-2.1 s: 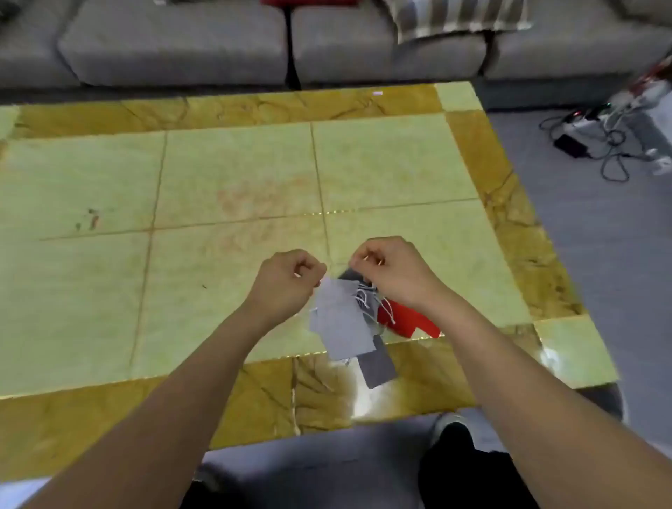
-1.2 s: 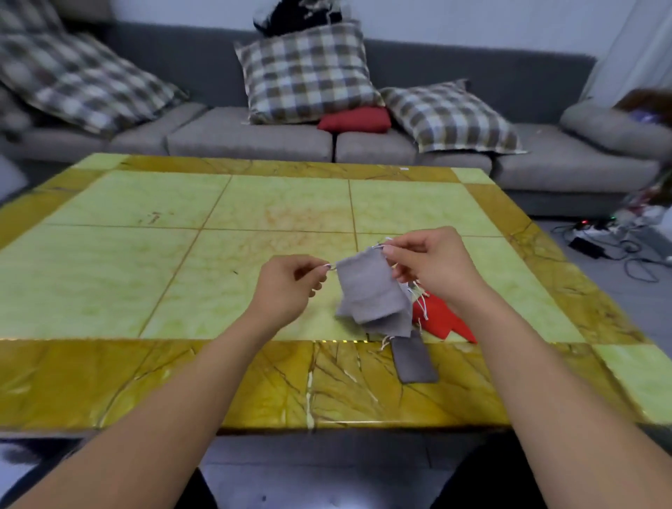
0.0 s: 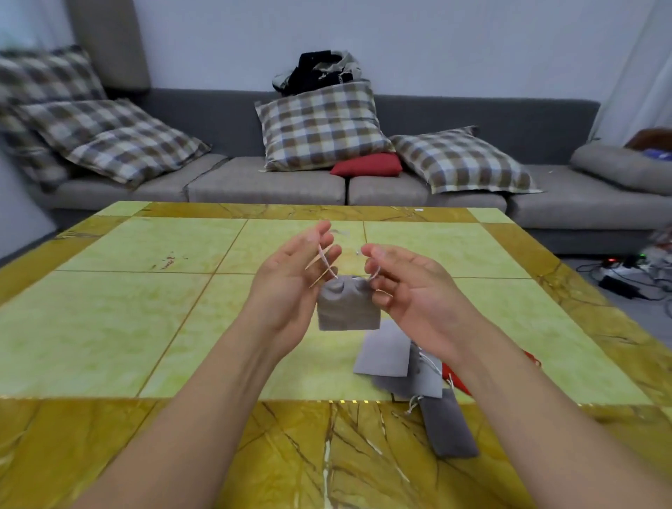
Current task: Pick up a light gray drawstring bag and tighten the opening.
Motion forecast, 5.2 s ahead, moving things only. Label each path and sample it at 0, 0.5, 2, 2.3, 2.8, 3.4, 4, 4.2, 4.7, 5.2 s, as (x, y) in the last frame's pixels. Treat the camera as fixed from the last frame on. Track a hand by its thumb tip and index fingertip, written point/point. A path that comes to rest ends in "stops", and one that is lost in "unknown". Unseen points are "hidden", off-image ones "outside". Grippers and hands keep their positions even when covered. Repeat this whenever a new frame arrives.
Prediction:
light gray drawstring bag: (349, 304) (378, 340) (346, 334) (351, 345) (363, 349) (350, 306) (380, 326) (378, 332) (368, 318) (364, 351)
left hand: (319, 236)/(332, 226) (357, 284)/(370, 284) (362, 307)/(363, 291) (352, 304)/(348, 290) (356, 283)/(358, 275) (312, 247)/(328, 248) (343, 301)/(353, 296) (375, 328)/(366, 308) (358, 321)/(358, 306) (345, 314)/(348, 319)
right hand: (369, 255)/(359, 256) (371, 269)/(368, 256) (355, 322)/(350, 300) (357, 313)/(359, 316) (362, 300)/(359, 302) (400, 246)/(415, 266) (370, 312)/(387, 315) (366, 306)/(373, 310) (367, 296)/(365, 286) (357, 325)/(372, 329)

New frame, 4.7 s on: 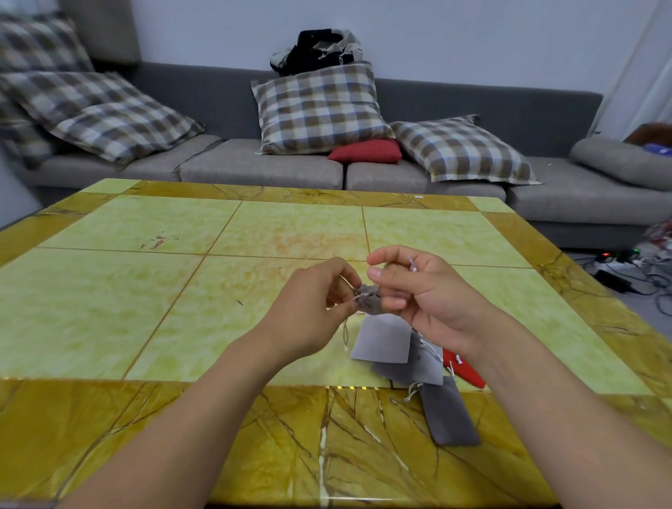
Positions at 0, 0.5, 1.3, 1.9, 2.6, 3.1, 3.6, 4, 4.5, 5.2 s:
light gray drawstring bag: (371, 299) (365, 335) (347, 338) (344, 335) (349, 330) (374, 337) (369, 339) (348, 333) (375, 339) (404, 324)
left hand: (358, 305)/(358, 289) (344, 297)/(347, 303) (351, 284)/(366, 301) (357, 281)/(358, 286) (355, 280)/(355, 275) (358, 295)/(357, 290) (357, 297)/(353, 294) (360, 278)/(359, 273) (362, 296)/(362, 293) (363, 293)/(368, 287)
right hand: (368, 278)/(367, 267) (357, 308)/(372, 313) (362, 297)/(370, 302) (358, 289)/(363, 296) (362, 284)/(373, 312) (363, 283)/(357, 281) (361, 284)/(360, 286) (363, 266)/(365, 271) (361, 286)/(362, 288) (367, 279)/(366, 277)

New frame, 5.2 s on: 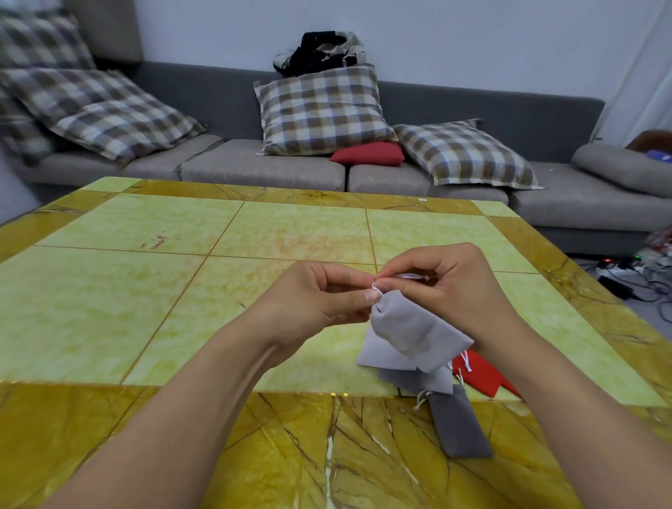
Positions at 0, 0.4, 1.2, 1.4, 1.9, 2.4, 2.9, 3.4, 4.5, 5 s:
light gray drawstring bag: (417, 331) (414, 334) (410, 348) (415, 345) (394, 327) (384, 325) (361, 326) (374, 319) (386, 320) (380, 290)
left hand: (374, 298)/(379, 291) (376, 279)/(391, 287) (384, 300)/(385, 299) (391, 302)/(388, 271) (373, 277)/(380, 263) (371, 269)/(379, 262) (365, 266)/(371, 261) (366, 259)/(376, 248) (370, 270)/(382, 268) (349, 241)/(361, 240)
right hand: (378, 284)/(377, 281) (386, 280)/(383, 278) (387, 287)/(382, 285) (395, 279)/(394, 272) (381, 272)/(376, 284) (377, 276)/(368, 278) (369, 281)/(367, 285) (377, 267)/(364, 276) (383, 252)/(379, 270) (402, 232)/(402, 251)

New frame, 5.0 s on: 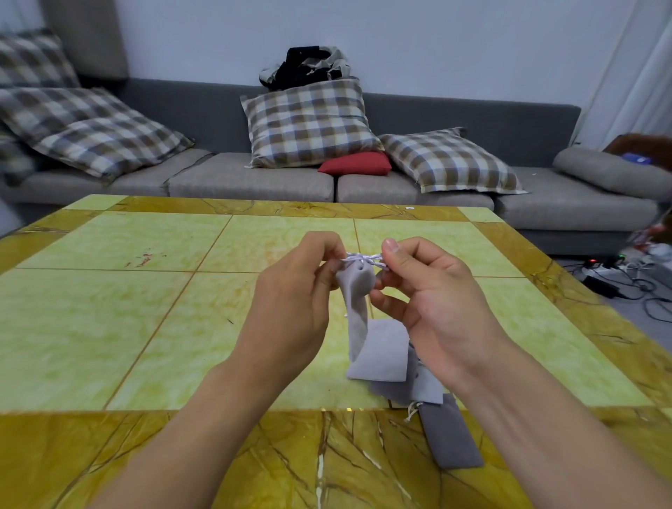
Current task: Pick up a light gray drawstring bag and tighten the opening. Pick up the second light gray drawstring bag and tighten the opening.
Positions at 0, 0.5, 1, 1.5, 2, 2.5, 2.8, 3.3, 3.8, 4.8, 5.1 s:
light gray drawstring bag: (357, 307) (359, 303) (258, 345) (259, 366) stops
light gray drawstring bag: (381, 352) (381, 352) (381, 352) (372, 340) (338, 325) (350, 290) (330, 328) (346, 343) (349, 331) (358, 353) (359, 334)
left hand: (331, 256)/(343, 255) (333, 247)/(345, 263) (249, 330)/(237, 334) (379, 294)/(367, 315) (297, 247)/(344, 281) (266, 221)/(282, 285) (314, 249)/(308, 299) (352, 301)/(348, 297) (340, 288)/(322, 321) (348, 297)/(364, 298) (333, 293)/(352, 291)
right hand: (383, 245)/(384, 264) (391, 252)/(386, 276) (396, 313)/(404, 321) (371, 323)/(377, 314) (385, 263)/(397, 293) (426, 228)/(440, 253) (363, 320)/(372, 305) (357, 319)/(376, 327) (363, 294)/(383, 317) (368, 279)/(376, 309) (365, 282)/(372, 308)

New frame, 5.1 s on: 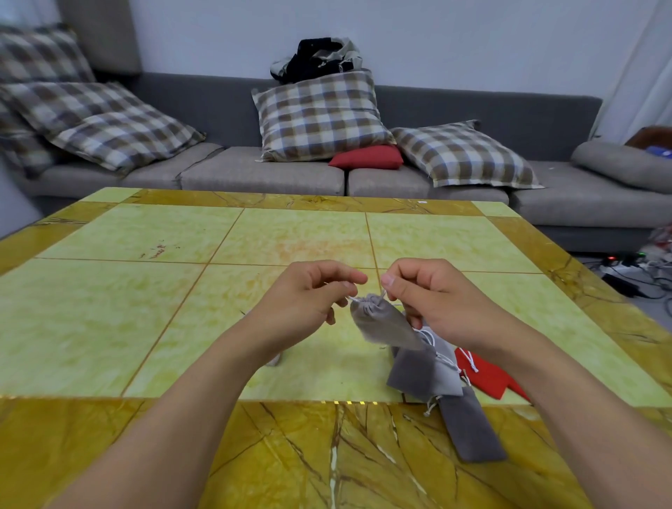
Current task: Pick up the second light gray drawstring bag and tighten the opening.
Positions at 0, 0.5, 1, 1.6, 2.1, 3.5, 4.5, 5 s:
light gray drawstring bag: (383, 323) (407, 363) (391, 340) (357, 301) (383, 355) (407, 320) (348, 331) (356, 339)
left hand: (348, 285)/(367, 284) (390, 305)/(398, 312) (360, 283)/(361, 275) (357, 273)/(366, 279) (367, 300)/(367, 292) (357, 264)/(365, 263) (356, 266)/(355, 290) (363, 306)/(368, 295)
right hand: (381, 274)/(388, 301) (372, 280)/(377, 295) (383, 282)/(380, 288) (367, 312)/(366, 265) (357, 317)/(373, 314) (413, 239)/(415, 261) (356, 312)/(394, 326) (360, 311)/(388, 323)

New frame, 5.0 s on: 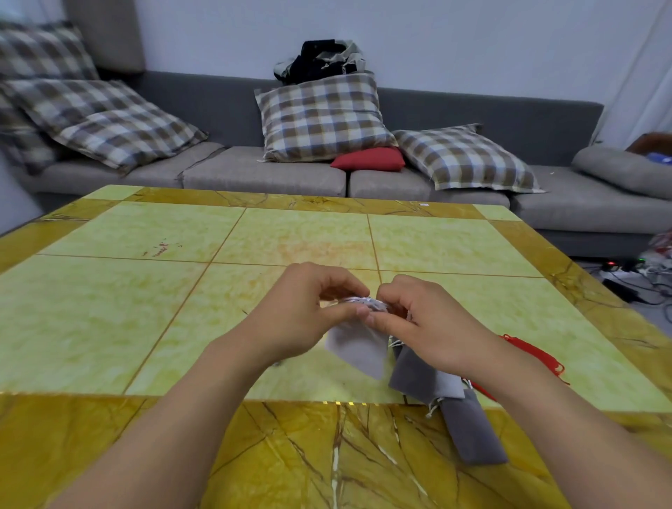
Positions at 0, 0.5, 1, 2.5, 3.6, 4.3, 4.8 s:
light gray drawstring bag: (359, 340) (374, 331) (347, 343) (368, 320) (388, 334) (379, 361) (373, 354)
left hand: (367, 307)/(372, 297) (366, 303)/(356, 304) (375, 280)/(376, 301) (365, 261)/(377, 271) (371, 281)/(379, 285) (368, 305)/(371, 307) (370, 304)/(375, 303)
right hand: (363, 312)/(391, 324) (374, 292)/(402, 315) (373, 293)/(385, 318) (389, 267)/(423, 283) (386, 283)/(385, 288) (374, 306)/(386, 309) (373, 315)/(370, 312)

